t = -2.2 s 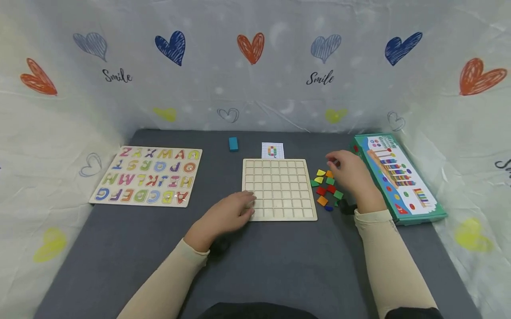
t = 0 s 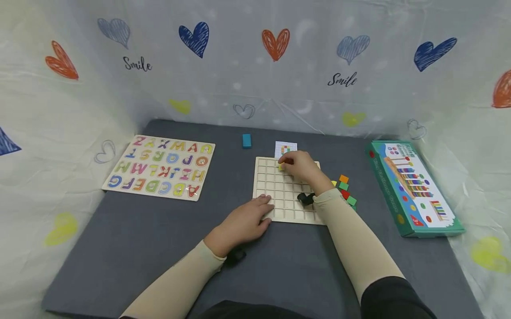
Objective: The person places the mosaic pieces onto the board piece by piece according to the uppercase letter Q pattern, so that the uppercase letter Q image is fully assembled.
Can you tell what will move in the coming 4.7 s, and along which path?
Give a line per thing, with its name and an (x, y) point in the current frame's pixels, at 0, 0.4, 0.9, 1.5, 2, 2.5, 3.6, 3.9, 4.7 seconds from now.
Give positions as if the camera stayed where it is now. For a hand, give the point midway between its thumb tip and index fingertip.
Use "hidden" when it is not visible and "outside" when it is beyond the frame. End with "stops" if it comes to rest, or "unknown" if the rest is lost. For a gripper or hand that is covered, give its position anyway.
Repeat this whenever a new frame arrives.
red square mosaic piece: (345, 194) (345, 194) (345, 194) (345, 194) (345, 194) hidden (345, 193) (345, 194) (305, 165)
right hand: (279, 164) (277, 168) (276, 169) (276, 170) (276, 169) (312, 163) (343, 195) (344, 196) (306, 165)

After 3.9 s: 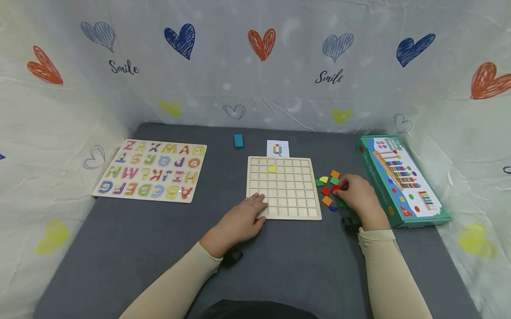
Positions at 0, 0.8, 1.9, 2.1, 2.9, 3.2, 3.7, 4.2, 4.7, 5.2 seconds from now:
red square mosaic piece: (336, 189) (296, 162) (281, 169) stops
right hand: (335, 191) (297, 163) (280, 166) (280, 166) (281, 165) (302, 158) (323, 174) (322, 179) stops

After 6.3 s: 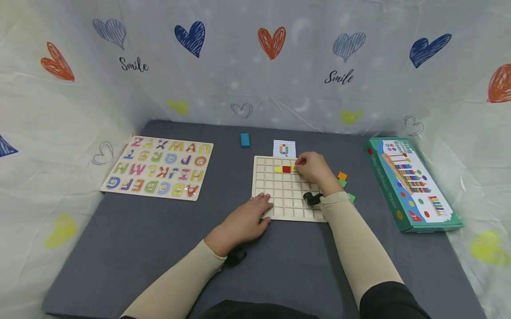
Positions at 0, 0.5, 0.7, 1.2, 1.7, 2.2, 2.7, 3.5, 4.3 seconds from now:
green square mosaic piece: (343, 183) (343, 183) (343, 183) (343, 183) (343, 183) (343, 183) (341, 182) (341, 178) (296, 174)
right hand: (294, 167) (294, 169) (294, 170) (295, 169) (321, 166) (344, 180) (341, 185) (341, 179) (296, 173)

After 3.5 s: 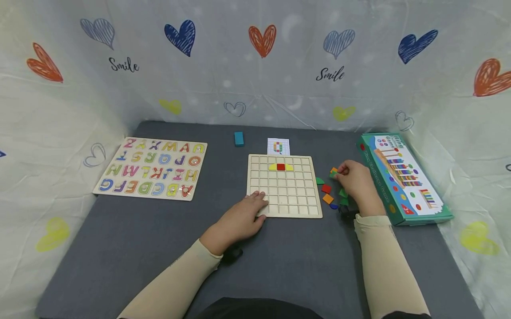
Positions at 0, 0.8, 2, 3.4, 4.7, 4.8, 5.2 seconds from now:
green square mosaic piece: (334, 175) (290, 172) stops
green square mosaic piece: (343, 193) hidden hidden (345, 193) (298, 178) (295, 179) (291, 180)
right hand: (334, 175) (290, 170) (289, 174) (342, 193) (299, 177) (296, 177) (290, 178)

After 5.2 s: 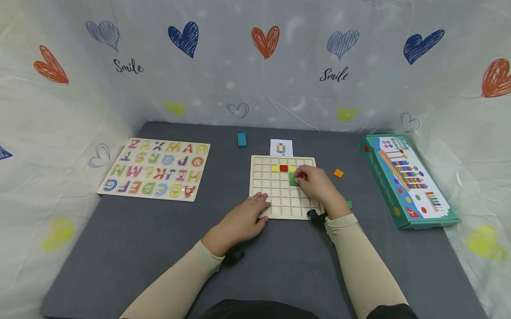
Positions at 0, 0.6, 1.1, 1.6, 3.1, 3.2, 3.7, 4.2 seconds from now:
orange square mosaic piece: (339, 174) (339, 174) (339, 174) hidden (339, 171) (339, 172) (312, 159) (275, 172)
right hand: (293, 179) (292, 182) (293, 183) (308, 173) (337, 172) (337, 172) (310, 160) (274, 170)

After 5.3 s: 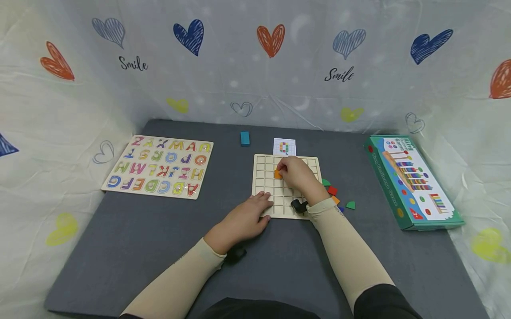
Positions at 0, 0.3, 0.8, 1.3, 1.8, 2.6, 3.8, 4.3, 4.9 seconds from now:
orange square mosaic piece: (335, 200) (335, 200) (335, 200) (335, 200) (334, 201) (334, 199) (278, 180) stops
right hand: (277, 172) (277, 173) (278, 175) (319, 179) (332, 199) (330, 200) (277, 178) stops

